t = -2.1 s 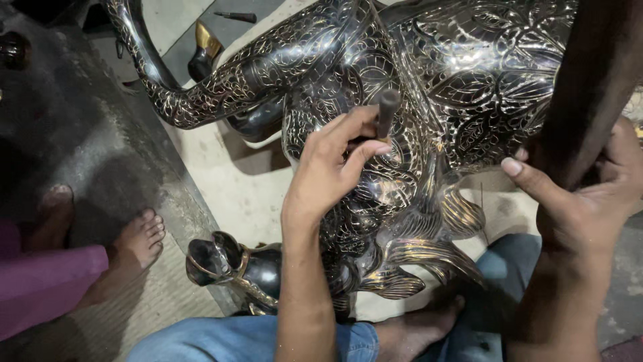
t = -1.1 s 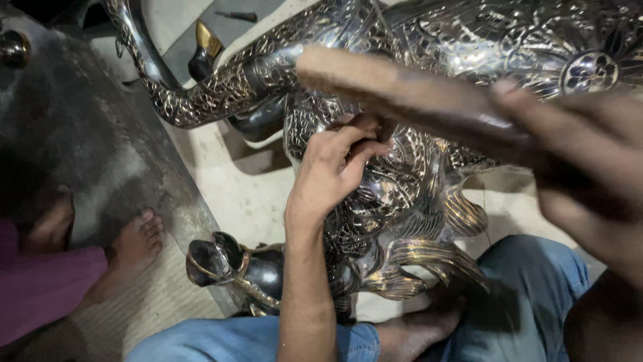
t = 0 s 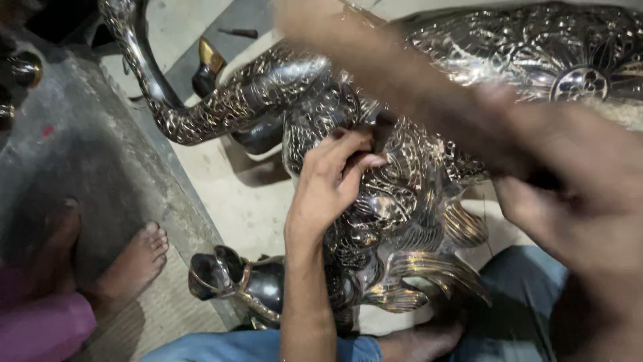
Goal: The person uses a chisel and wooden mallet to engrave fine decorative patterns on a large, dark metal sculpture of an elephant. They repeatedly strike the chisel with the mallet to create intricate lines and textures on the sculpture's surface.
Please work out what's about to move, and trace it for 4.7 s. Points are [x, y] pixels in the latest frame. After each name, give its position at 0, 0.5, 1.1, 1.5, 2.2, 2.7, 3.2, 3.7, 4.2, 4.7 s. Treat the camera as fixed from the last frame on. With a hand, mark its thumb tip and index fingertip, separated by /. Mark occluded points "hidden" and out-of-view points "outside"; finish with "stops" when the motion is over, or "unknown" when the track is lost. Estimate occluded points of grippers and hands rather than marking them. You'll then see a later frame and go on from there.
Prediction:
small metal chisel: [382, 134] [375, 149] [376, 147] [382, 149] [377, 163] [375, 157] [375, 153] [377, 153] [382, 150] [378, 153]
wooden mallet stick: [417, 90] [413, 126] [409, 111] [443, 79] [402, 136] [403, 127] [411, 115] [421, 114] [439, 63] [414, 79]
left hand: [374, 156]/[370, 137] [365, 162]/[366, 141] [366, 165]/[366, 146] [373, 165]/[373, 142] [373, 170]/[371, 155] [372, 169]/[368, 154] [365, 170]/[363, 152] [369, 171]/[368, 155] [371, 170]/[370, 155] [367, 173]/[366, 158]
right hand: [499, 176]/[494, 80] [489, 206]/[462, 123] [501, 192]/[489, 120] [500, 181]/[513, 84] [506, 199]/[476, 120] [506, 199]/[470, 111] [502, 195]/[484, 114] [528, 193]/[501, 113] [499, 195]/[469, 112] [507, 158]/[516, 68]

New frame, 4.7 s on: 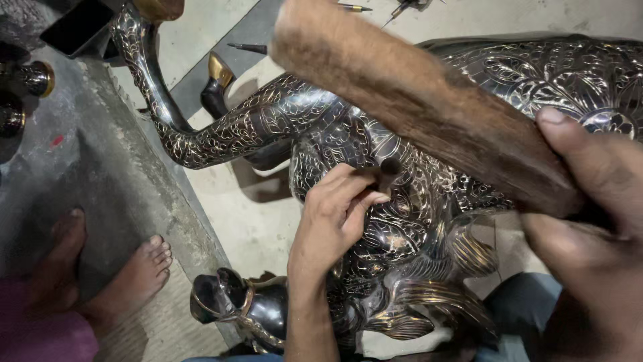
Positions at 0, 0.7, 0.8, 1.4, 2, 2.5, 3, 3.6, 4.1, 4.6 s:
small metal chisel: [387, 177] [387, 176] [383, 187] [382, 187] [435, 137] [425, 175] [432, 181] [438, 181] [437, 184] [436, 186]
wooden mallet stick: [427, 109] [426, 120] [413, 165] [416, 163] [551, 99] [605, 114] [622, 199] [631, 193] [610, 182] [610, 173]
left hand: [375, 196]/[374, 181] [372, 194]/[374, 174] [368, 194]/[383, 176] [364, 199]/[377, 187] [416, 178]/[427, 131] [405, 202]/[418, 171] [408, 206]/[427, 177] [409, 204]/[427, 179] [408, 204]/[430, 176] [404, 197]/[427, 177]
right hand: [523, 194]/[535, 105] [529, 209]/[519, 116] [515, 233]/[483, 145] [544, 249]/[517, 169] [516, 177]/[571, 136] [533, 187]/[582, 141] [552, 212]/[604, 166] [551, 214]/[586, 172] [552, 214]/[575, 176] [555, 239]/[569, 180]

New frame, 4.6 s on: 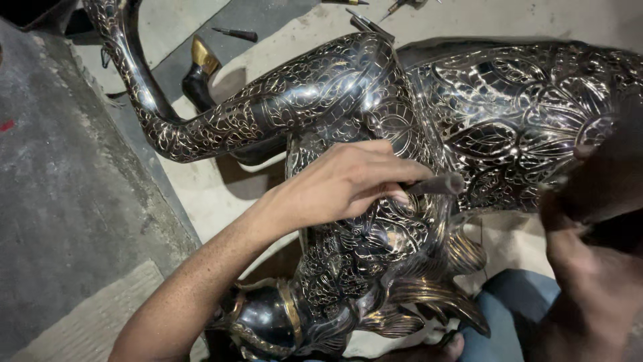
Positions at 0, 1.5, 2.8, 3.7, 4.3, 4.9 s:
wooden mallet stick: [606, 176] [493, 169] [514, 168] [594, 175] [533, 172] [562, 168]
right hand: [550, 239]/[569, 182] [529, 201]/[574, 151] [530, 203]/[577, 160] [531, 207]/[579, 153] [530, 207]/[575, 169] [531, 207]/[585, 156]

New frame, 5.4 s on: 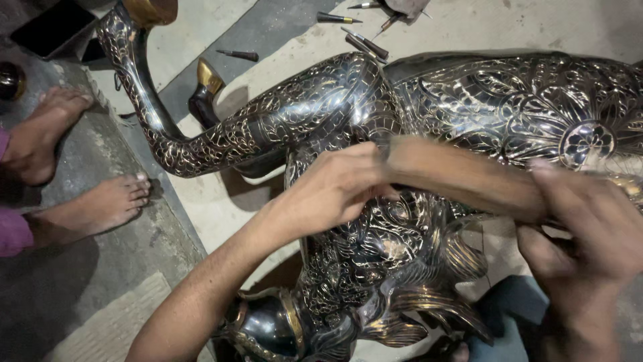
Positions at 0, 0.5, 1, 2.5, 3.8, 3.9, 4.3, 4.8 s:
small metal chisel: [410, 187] [396, 189] [449, 213] [448, 225] [441, 223] [451, 224] [448, 221] [436, 217]
wooden mallet stick: [472, 181] [519, 124] [611, 200] [510, 240] [517, 230] [613, 230] [615, 230] [518, 222]
left hand: [383, 189]/[391, 193] [396, 216]/[400, 184] [411, 218]/[445, 202] [406, 213]/[452, 210] [397, 216]/[444, 206] [403, 211]/[443, 208] [402, 207]/[443, 206] [403, 214]/[442, 205]
right hand: [531, 218]/[544, 177] [477, 201]/[510, 162] [550, 179]/[575, 166] [512, 227]/[543, 215] [521, 213]/[539, 213] [524, 213]/[541, 214] [521, 214]/[537, 216] [513, 232]/[538, 211]

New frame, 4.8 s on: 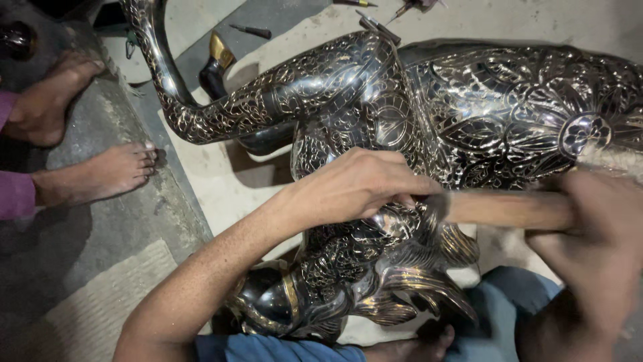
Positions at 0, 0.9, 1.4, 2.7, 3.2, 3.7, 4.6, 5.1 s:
small metal chisel: [434, 201] [442, 197] [439, 193] [426, 184] [413, 141] [378, 129] [396, 133] [399, 130]
wooden mallet stick: [512, 209] [595, 213] [536, 200] [508, 189] [548, 185] [594, 171] [599, 94] [477, 58]
left hand: [403, 197]/[441, 190] [405, 195]/[438, 182] [402, 191]/[437, 185] [406, 192]/[431, 172] [402, 164]/[412, 144] [381, 163]/[380, 127] [397, 163]/[391, 125] [397, 161]/[390, 127]
right hand: [507, 218]/[533, 199] [535, 210]/[552, 192] [528, 200]/[543, 193] [532, 218]/[540, 169] [511, 195]/[534, 173] [530, 151]/[604, 125] [515, 143]/[573, 113] [473, 114]/[494, 2]

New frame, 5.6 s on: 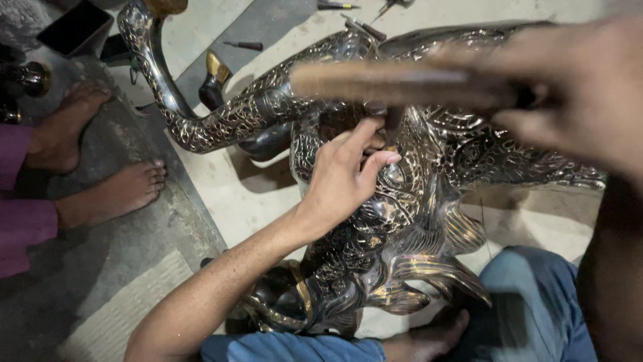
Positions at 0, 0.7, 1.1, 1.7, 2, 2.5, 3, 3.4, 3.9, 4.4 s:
small metal chisel: [393, 126] [391, 126] [389, 130] [389, 127] [389, 129] [387, 130] [382, 138] [375, 146] [375, 156] [385, 137]
wooden mallet stick: [412, 85] [419, 62] [422, 89] [428, 84] [458, 59] [488, 62] [420, 104] [438, 71] [391, 119] [513, 87]
left hand: [392, 153]/[384, 120] [389, 154]/[383, 124] [386, 156]/[379, 130] [382, 155]/[383, 127] [383, 158]/[384, 128] [380, 159]/[381, 127] [381, 164]/[373, 139] [376, 169]/[374, 147] [374, 170]/[369, 159] [379, 166]/[379, 130]
right hand: [494, 109]/[457, 55] [480, 124]/[465, 55] [478, 134]/[455, 58] [507, 139]/[477, 66] [488, 132]/[488, 55] [514, 151]/[483, 89] [495, 150]/[473, 83] [491, 135]/[518, 58] [491, 155]/[461, 117] [500, 155]/[535, 98]

